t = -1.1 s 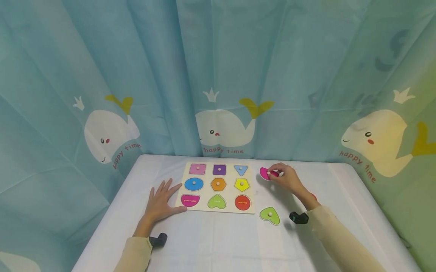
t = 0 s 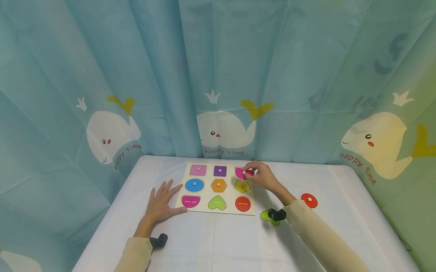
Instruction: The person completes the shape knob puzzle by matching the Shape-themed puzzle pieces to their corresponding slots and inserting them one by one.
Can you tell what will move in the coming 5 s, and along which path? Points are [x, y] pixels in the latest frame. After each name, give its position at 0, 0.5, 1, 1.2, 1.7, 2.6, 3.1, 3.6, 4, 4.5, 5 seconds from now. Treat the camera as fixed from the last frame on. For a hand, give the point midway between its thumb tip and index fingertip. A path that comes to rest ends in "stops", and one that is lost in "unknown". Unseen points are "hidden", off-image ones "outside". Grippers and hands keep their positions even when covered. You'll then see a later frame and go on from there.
magenta semicircle puzzle piece: [243, 174] [232, 176] [212, 182] [205, 186] [195, 194] [191, 200] stops
right hand: [244, 175] [232, 176] [212, 182] [204, 185] [194, 193] [189, 200] [189, 200] [189, 200] [189, 201] [192, 195] [204, 191]

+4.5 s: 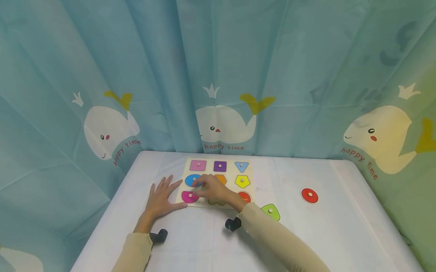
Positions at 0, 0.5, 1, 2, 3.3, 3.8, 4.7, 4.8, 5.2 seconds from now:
right hand: [192, 191] [203, 187] [211, 187] [243, 186] [268, 209] [269, 212] stops

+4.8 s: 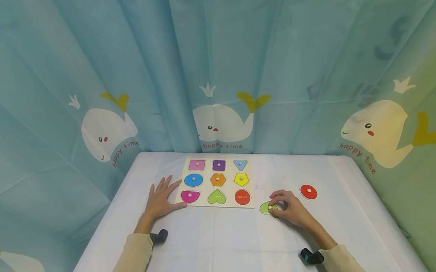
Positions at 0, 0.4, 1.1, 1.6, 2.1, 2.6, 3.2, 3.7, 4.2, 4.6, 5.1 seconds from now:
green heart puzzle piece: [269, 208] [269, 208] [269, 208] [269, 203] [262, 190] [249, 181] [237, 181] [226, 184] [218, 191] [217, 194] [216, 196]
right hand: [269, 210] [269, 210] [269, 210] [269, 205] [263, 192] [250, 184] [236, 183] [225, 186] [217, 191] [216, 194] [215, 197]

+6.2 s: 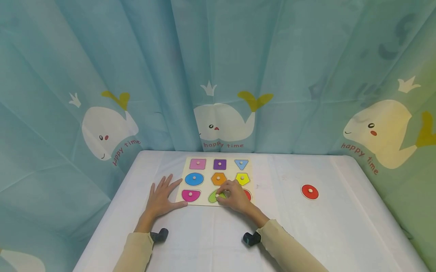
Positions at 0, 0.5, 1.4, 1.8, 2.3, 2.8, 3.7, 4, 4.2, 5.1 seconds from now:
right hand: [216, 198] [217, 197] [258, 184] [289, 182] [313, 186] [311, 193] stops

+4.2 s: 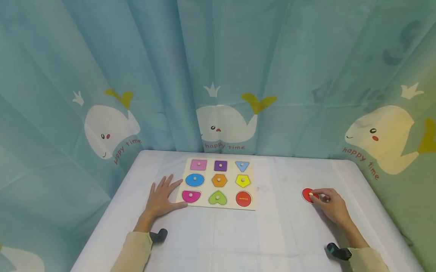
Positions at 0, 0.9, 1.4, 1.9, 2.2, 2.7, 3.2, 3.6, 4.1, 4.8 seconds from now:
red circle puzzle piece: [310, 195] [310, 195] [307, 189] [294, 183] [283, 180] [271, 181] [259, 185] [250, 190] [245, 195] [244, 198]
right hand: [312, 196] [312, 197] [310, 190] [296, 183] [285, 181] [272, 182] [260, 186] [251, 191] [246, 197] [244, 200]

